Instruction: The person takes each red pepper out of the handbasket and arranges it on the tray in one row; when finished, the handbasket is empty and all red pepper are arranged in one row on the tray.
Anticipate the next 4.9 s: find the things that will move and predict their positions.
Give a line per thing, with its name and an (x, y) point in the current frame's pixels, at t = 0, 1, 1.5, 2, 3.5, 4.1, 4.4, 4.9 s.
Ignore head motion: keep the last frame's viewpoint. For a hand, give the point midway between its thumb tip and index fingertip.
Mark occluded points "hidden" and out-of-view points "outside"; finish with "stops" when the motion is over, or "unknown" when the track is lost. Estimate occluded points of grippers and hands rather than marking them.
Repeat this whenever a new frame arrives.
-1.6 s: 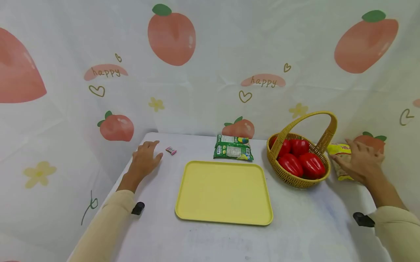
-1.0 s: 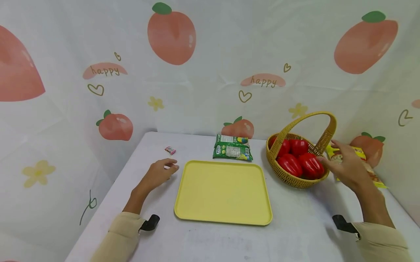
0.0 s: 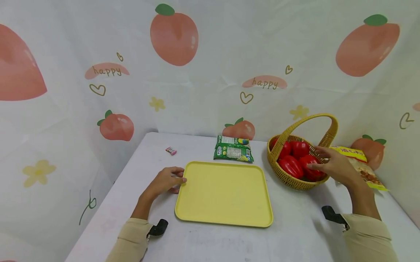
red bell pepper: (312, 167) (312, 167) (316, 164) (311, 161) (258, 168) (238, 168) (228, 167) (216, 167)
right hand: (310, 157) (308, 161) (315, 159) (314, 158) (260, 169) (239, 169) (230, 169) (217, 168)

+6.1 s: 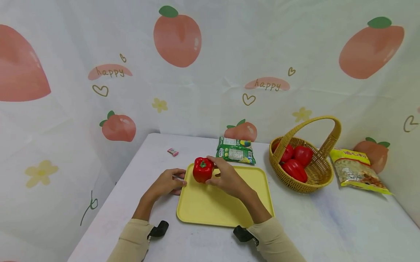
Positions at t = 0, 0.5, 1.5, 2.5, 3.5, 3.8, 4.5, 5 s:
right hand: (204, 170) (203, 173) (202, 173) (250, 161) (298, 156) (296, 159) (290, 164) (292, 163)

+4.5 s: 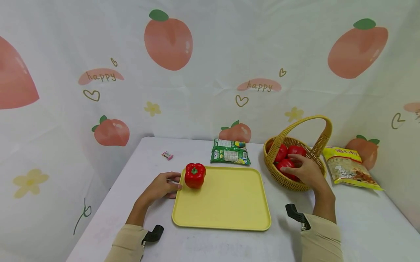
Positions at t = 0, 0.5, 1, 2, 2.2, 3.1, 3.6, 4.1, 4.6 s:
red bell pepper: (288, 169) (289, 169) (296, 162) (278, 152) (271, 153) (241, 161) (231, 167) (223, 173) (219, 175)
right hand: (284, 164) (286, 163) (298, 153) (283, 147) (275, 148) (244, 160) (233, 166) (224, 172) (221, 174)

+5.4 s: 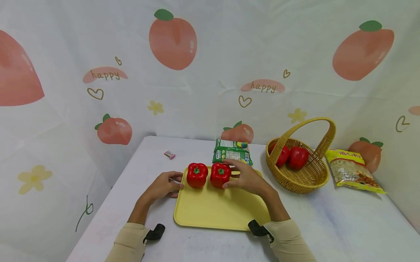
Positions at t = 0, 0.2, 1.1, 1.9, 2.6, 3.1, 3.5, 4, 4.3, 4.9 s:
right hand: (220, 174) (219, 175) (217, 174) (232, 163) (277, 164) (299, 151) (303, 142) (298, 140) (295, 142) (294, 146)

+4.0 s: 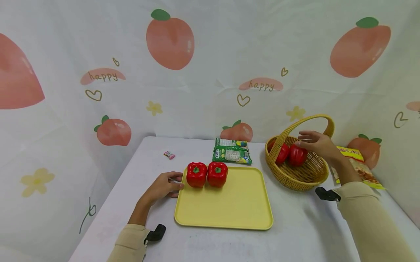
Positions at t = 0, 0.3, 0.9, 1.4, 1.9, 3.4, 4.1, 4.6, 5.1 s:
red bell pepper: (297, 154) (297, 154) (297, 157) (297, 159) (296, 159) (308, 158) (287, 163) (268, 167) (253, 170)
right hand: (297, 138) (294, 139) (293, 143) (293, 147) (292, 151) (313, 159) (294, 166) (274, 170) (258, 172)

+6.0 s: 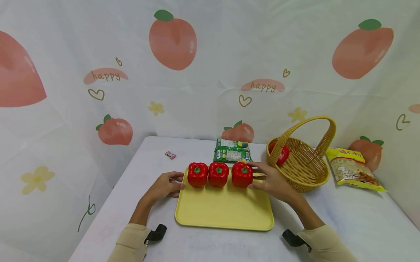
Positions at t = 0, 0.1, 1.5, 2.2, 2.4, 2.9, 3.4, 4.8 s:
right hand: (245, 176) (244, 176) (241, 176) (244, 175) (250, 173) (278, 168) (299, 149) (290, 147)

